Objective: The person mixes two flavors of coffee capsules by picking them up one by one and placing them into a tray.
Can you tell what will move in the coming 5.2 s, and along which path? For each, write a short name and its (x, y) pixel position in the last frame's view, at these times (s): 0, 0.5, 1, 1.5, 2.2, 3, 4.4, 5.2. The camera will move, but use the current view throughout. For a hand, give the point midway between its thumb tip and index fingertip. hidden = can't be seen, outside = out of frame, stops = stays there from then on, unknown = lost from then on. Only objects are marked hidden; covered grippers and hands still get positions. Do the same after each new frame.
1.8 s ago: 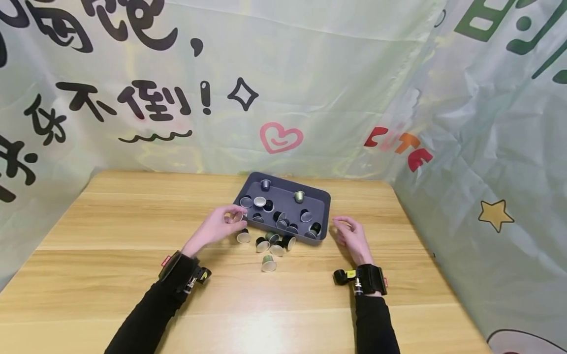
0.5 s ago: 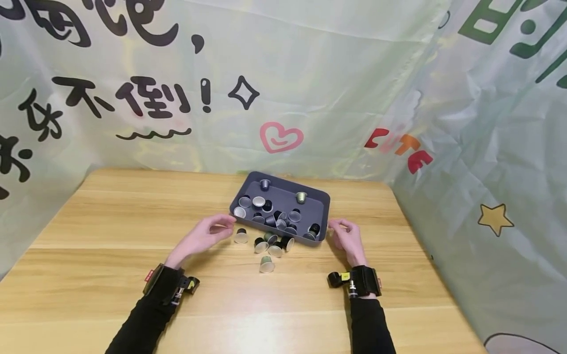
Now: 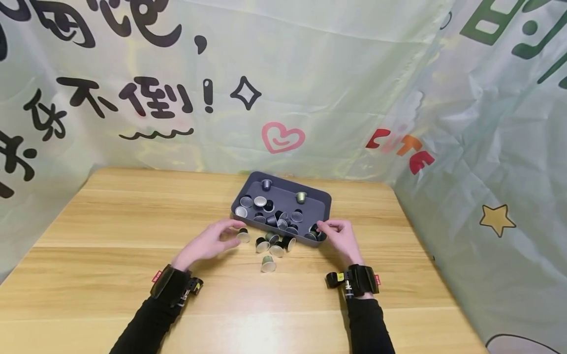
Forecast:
right hand: (322, 228) (309, 240) (302, 247) (305, 250) (298, 249) (292, 248) (292, 248) (289, 253)

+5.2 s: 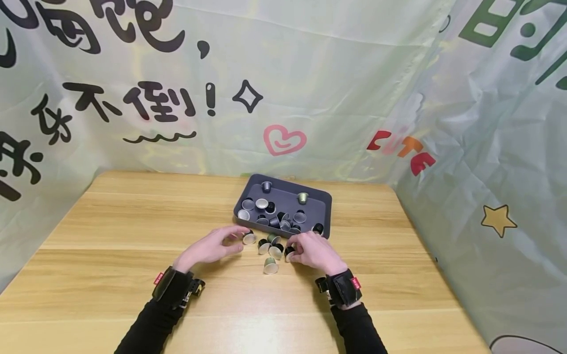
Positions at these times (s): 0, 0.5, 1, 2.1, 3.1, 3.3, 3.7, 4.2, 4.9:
dark green coffee capsule: (290, 253) (288, 255) (290, 252) (297, 230) stops
dark purple coffee capsule: (249, 238) (249, 238) (249, 238) (249, 238) (254, 245) stops
right hand: (291, 254) (292, 258) (293, 255) (301, 231) (302, 232) (303, 233) (306, 230) stops

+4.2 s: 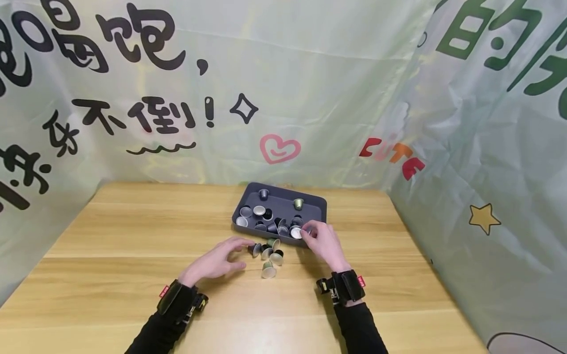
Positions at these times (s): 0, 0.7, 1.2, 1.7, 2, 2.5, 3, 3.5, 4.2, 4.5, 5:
dark purple coffee capsule: (254, 250) (253, 251) (246, 256) (241, 260) (240, 260) (240, 259) (255, 266) (246, 264) (243, 264) (240, 263) (239, 262)
left hand: (252, 256) (254, 258) (251, 259) (246, 263) (246, 264) (244, 263) (245, 262) (254, 267) (252, 269) (249, 270) (247, 269)

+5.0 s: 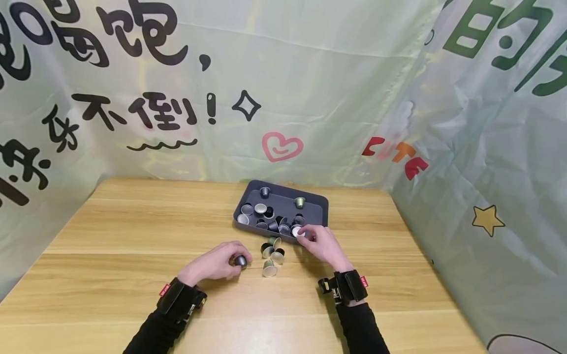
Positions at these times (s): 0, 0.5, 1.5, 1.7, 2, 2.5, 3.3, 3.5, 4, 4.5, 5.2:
dark purple coffee capsule: (240, 261) (240, 259) (237, 259) (237, 261) (236, 262) (237, 253) (244, 224) (246, 220) (250, 212) (250, 216) (237, 217)
left hand: (249, 268) (249, 266) (250, 266) (252, 268) (251, 266) (250, 253) (260, 224) (263, 219) (264, 211) (261, 214) (246, 218)

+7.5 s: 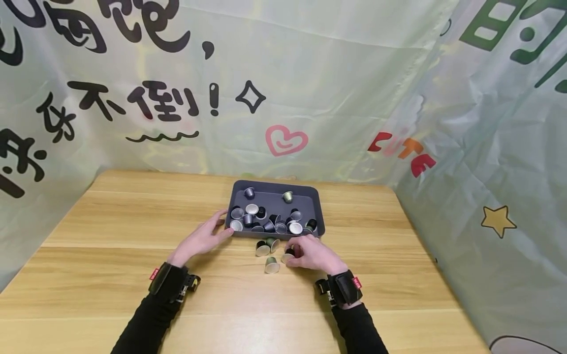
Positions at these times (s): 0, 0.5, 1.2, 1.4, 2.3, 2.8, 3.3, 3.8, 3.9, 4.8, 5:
dark green coffee capsule: (289, 256) (290, 243) (297, 227) (297, 227) (297, 230) (299, 230) (300, 228) (297, 229) (295, 228) (289, 228) (289, 228)
right hand: (290, 260) (289, 247) (296, 227) (296, 226) (298, 229) (302, 226) (304, 224) (304, 224) (304, 225) stops

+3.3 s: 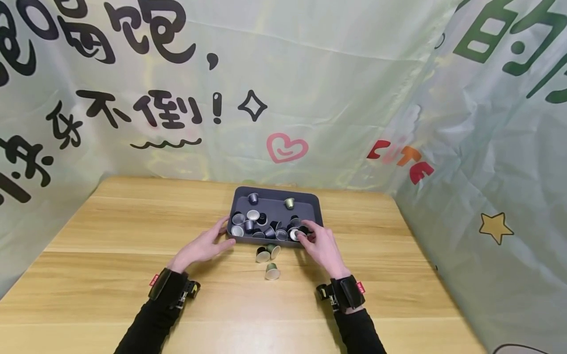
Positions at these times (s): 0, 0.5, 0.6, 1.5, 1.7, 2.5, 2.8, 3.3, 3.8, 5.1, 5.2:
right hand: (304, 229) (304, 229) (304, 230) (302, 233) (302, 233) (301, 234) (299, 237) (298, 239) (297, 238) (287, 241) (284, 242)

